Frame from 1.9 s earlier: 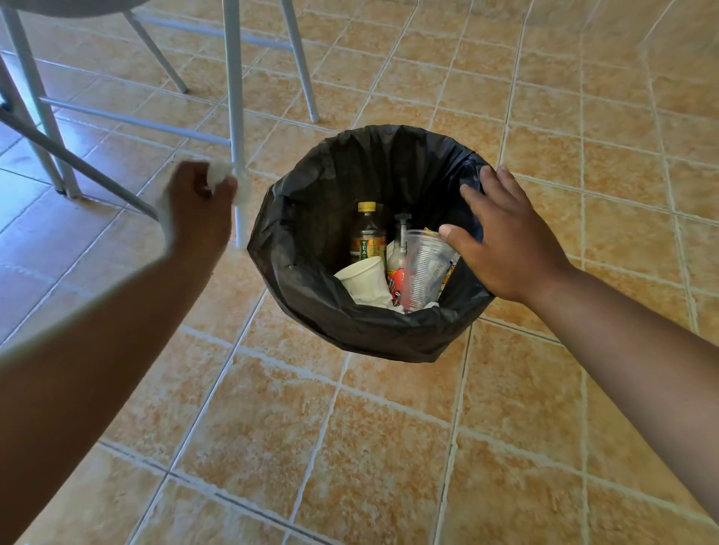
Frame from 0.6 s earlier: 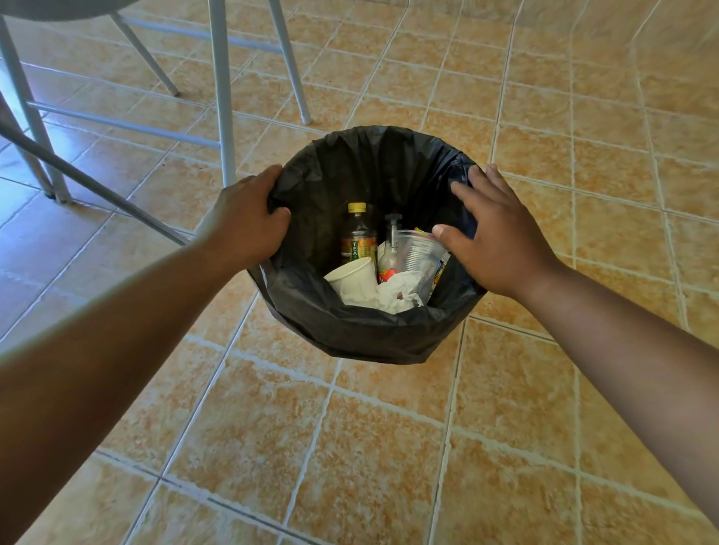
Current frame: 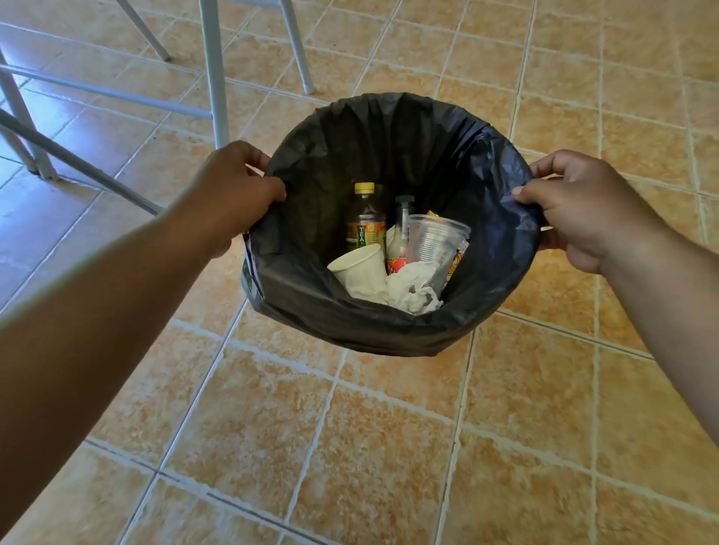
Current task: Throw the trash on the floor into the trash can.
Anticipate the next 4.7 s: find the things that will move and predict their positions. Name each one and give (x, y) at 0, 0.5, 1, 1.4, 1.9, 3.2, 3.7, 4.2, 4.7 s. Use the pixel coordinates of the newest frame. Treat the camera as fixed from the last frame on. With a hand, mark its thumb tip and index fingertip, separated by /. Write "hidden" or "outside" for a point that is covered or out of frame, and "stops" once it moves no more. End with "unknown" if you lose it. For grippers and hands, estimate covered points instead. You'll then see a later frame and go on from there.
trash can with black liner: (391, 225) (437, 165) hidden hidden hidden hidden hidden hidden outside
crumpled white tissue: (413, 288) (460, 320) hidden hidden hidden hidden hidden hidden outside
left hand: (281, 189)/(278, 168) (214, 173)/(190, 100) unknown
right hand: (514, 191)/(517, 183) (652, 140)/(667, 104) unknown

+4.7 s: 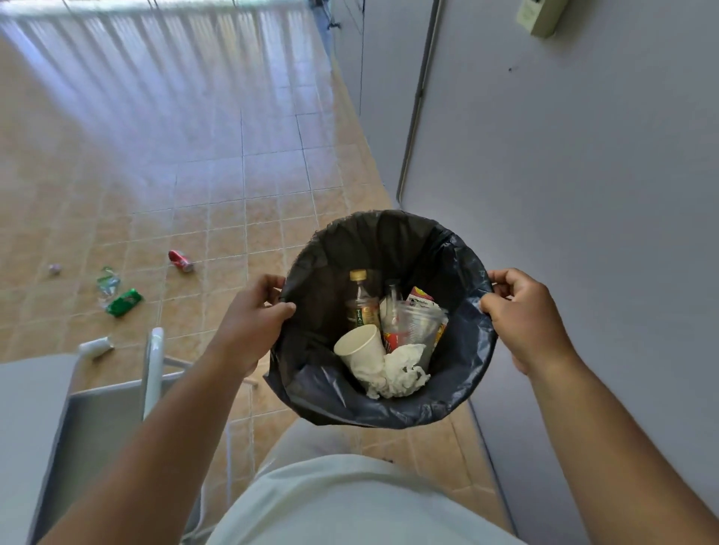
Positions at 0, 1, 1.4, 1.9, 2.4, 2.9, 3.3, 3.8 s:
trash can with black liner: (383, 319) (228, 137) (179, 109) (89, 109) outside outside (26, 194) (115, 278)
crumpled white tissue: (403, 371) (270, 188) (226, 152) (148, 144) (64, 143) (32, 157) (69, 201) (136, 275)
left hand: (291, 305)/(295, 292) (163, 152)/(159, 137) (125, 138)/(114, 121) (42, 143)/(28, 128) outside outside (52, 220)/(31, 218) (146, 291)/(137, 298)
right hand: (481, 298)/(476, 279) (282, 102)/(274, 94) (217, 74)/(203, 65) (121, 72)/(104, 64) (28, 76)/(4, 65) outside (3, 176)/outside (83, 266)/(74, 274)

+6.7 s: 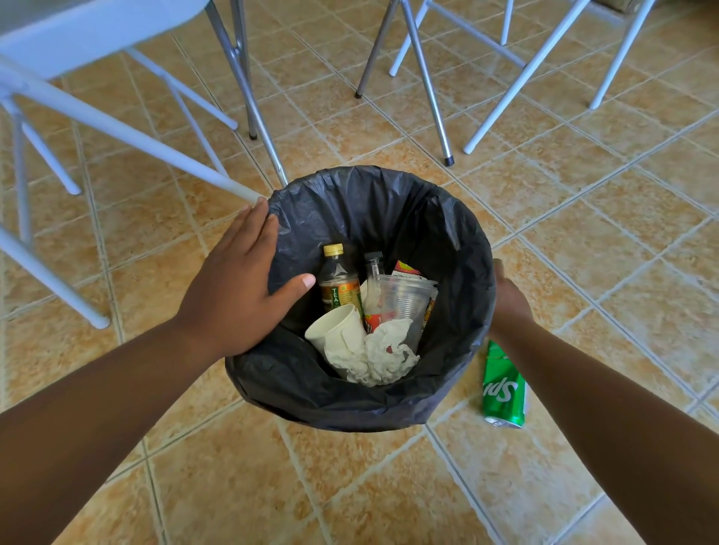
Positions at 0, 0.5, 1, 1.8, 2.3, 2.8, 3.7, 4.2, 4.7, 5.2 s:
trash can with black liner: (363, 298) (362, 296) (365, 300) (403, 306) (406, 297) stops
white paper cup: hidden (517, 130) (382, 323) (429, 330) stops
green Sprite can: (504, 384) (504, 384) (504, 384) (504, 384) (504, 384) (504, 384) (511, 372) (504, 191) (372, 337) (371, 336)
left hand: (310, 274)/(273, 207) (312, 273)/(275, 206) (315, 273)/(280, 212) (363, 279)/(327, 216) (364, 279)/(324, 215) (360, 275)/(322, 215) (361, 275)/(321, 218) (355, 265)/(322, 217) stops
right hand: (473, 293)/(481, 271) (514, 167)/(550, 118) (400, 299)/(404, 248) (487, 276)/(512, 216) (502, 274)/(520, 216) (526, 249)/(533, 212) (515, 389)/(537, 385) (536, 232)/(532, 198) (413, 347)/(420, 306) (427, 388)/(418, 357)

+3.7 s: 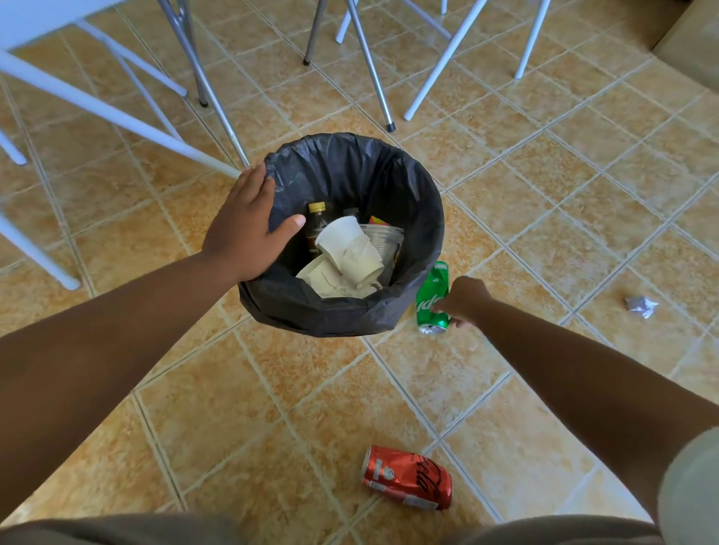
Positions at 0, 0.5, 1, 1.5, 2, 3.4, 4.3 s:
trash can with black liner: (343, 235) (342, 235) (341, 235) (343, 234) (343, 233) (337, 235) (393, 243)
green Sprite can: (433, 298) (397, 146) (313, 265) (365, 270) stops
red Coca-Cola can: (407, 478) (407, 478) (407, 478) (407, 478) (410, 484) (383, 226) (448, 239)
left hand: (300, 216)/(268, 173) (294, 207)/(268, 173) (294, 207)/(268, 174) (296, 210)/(268, 173) (296, 209)/(267, 174) (297, 211)/(269, 173) (355, 215)/(327, 172)
right hand: (435, 310)/(453, 307) (414, 173)/(417, 151) (339, 264)/(346, 238) (340, 280)/(335, 262) (396, 498)/(350, 470) (370, 215)/(384, 160) (447, 207)/(466, 175)

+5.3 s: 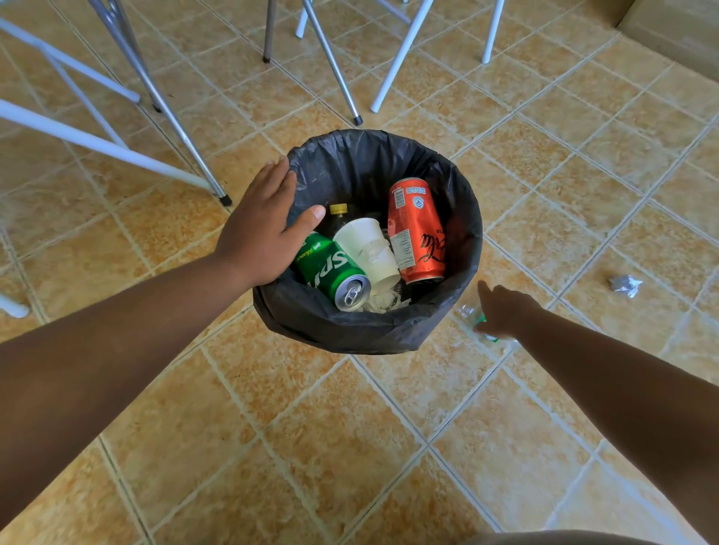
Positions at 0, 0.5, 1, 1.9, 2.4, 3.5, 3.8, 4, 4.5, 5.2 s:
trash can with black liner: (368, 242) (368, 242) (365, 242) (367, 243) (423, 231) (585, 212) stops
clear plastic bottle with green label: (481, 323) (518, 154) (371, 210) (583, 207) stops
small crumpled paper ball: (625, 287) (625, 287) (625, 287) (625, 287) (625, 287) (625, 287) (645, 255) (663, 228) outside (606, 155)
left hand: (319, 208)/(291, 165) (319, 207)/(293, 166) (311, 198)/(291, 166) (314, 202)/(291, 164) (391, 184)/(363, 148) (567, 150)/(540, 122) (565, 148)/(539, 121) (566, 148)/(539, 120) (564, 154)/(539, 120) (555, 156)/(539, 120)
right hand: (473, 329)/(486, 287) (492, 171)/(532, 138) (348, 226)/(381, 199) (426, 205)/(448, 162) (492, 194)/(504, 163) (675, 249)/(674, 242) (636, 291)/(627, 287) (646, 294)/(635, 292) outside (707, 194)/(704, 169)

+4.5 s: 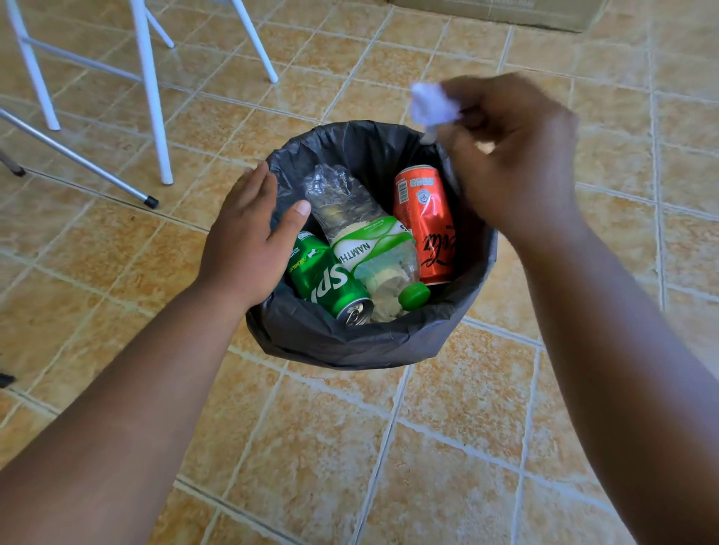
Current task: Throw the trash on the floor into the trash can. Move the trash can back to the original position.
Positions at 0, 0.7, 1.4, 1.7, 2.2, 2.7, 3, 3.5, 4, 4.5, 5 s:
trash can with black liner: (371, 244) (370, 244) (368, 244) (358, 239) hidden hidden hidden hidden hidden hidden outside
green Sprite can: (329, 279) (329, 279) (323, 277) (306, 285) hidden hidden hidden hidden hidden hidden outside
red Coca-Cola can: (426, 224) (426, 224) (431, 226) (427, 238) hidden hidden hidden hidden hidden outside outside
clear plastic bottle with green label: (366, 240) (366, 240) (367, 241) (357, 250) hidden hidden hidden hidden hidden hidden outside
small crumpled paper ball: (433, 106) (355, 177) (352, 182) (343, 180) hidden hidden hidden hidden hidden hidden outside
left hand: (299, 202)/(268, 166) (296, 206)/(268, 166) (243, 222)/(236, 192) (228, 233)/(221, 201) unknown
right hand: (447, 120)/(446, 89) (471, 179)/(459, 150) (484, 188)/(464, 154) (487, 190)/(466, 149) unknown

